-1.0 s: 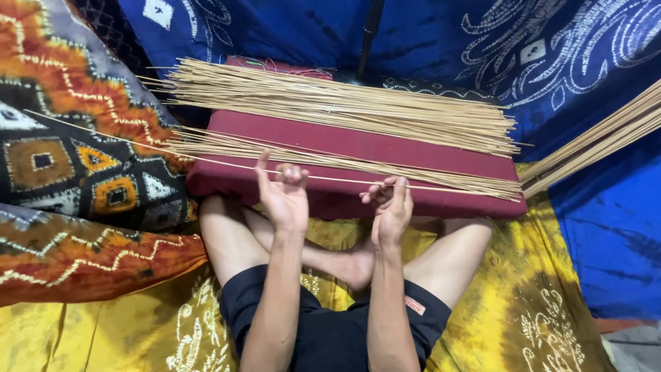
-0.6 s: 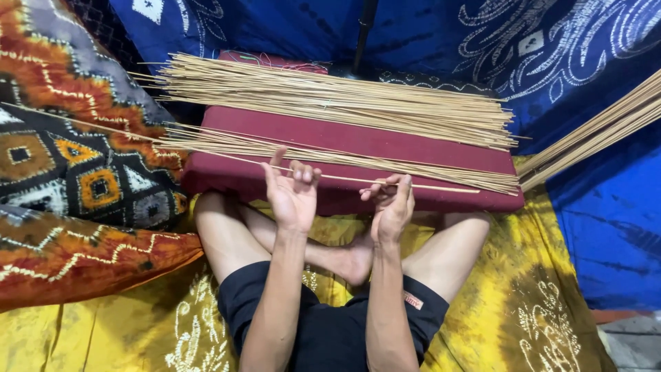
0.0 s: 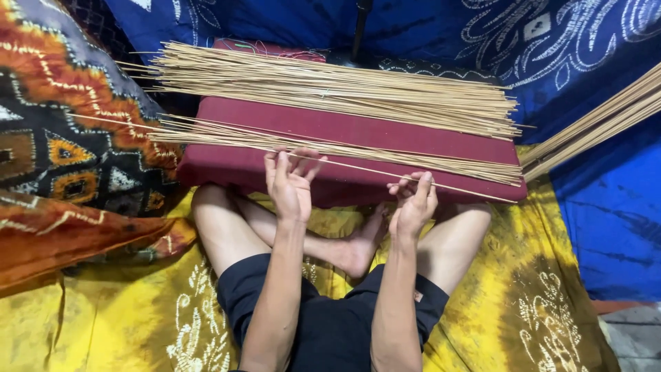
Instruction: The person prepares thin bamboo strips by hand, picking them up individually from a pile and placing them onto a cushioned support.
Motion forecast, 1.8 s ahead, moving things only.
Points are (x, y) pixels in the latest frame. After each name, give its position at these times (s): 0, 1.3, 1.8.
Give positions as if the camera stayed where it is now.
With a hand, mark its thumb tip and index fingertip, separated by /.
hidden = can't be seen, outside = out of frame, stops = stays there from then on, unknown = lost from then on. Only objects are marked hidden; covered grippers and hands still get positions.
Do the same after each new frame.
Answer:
thin bamboo strip: (296, 155) (316, 149) hidden
left hand: (281, 153)/(284, 146) (302, 144)/(310, 155) (304, 131)/(315, 142)
right hand: (430, 176)/(414, 175) (388, 151)/(377, 166) (401, 144)/(390, 154)

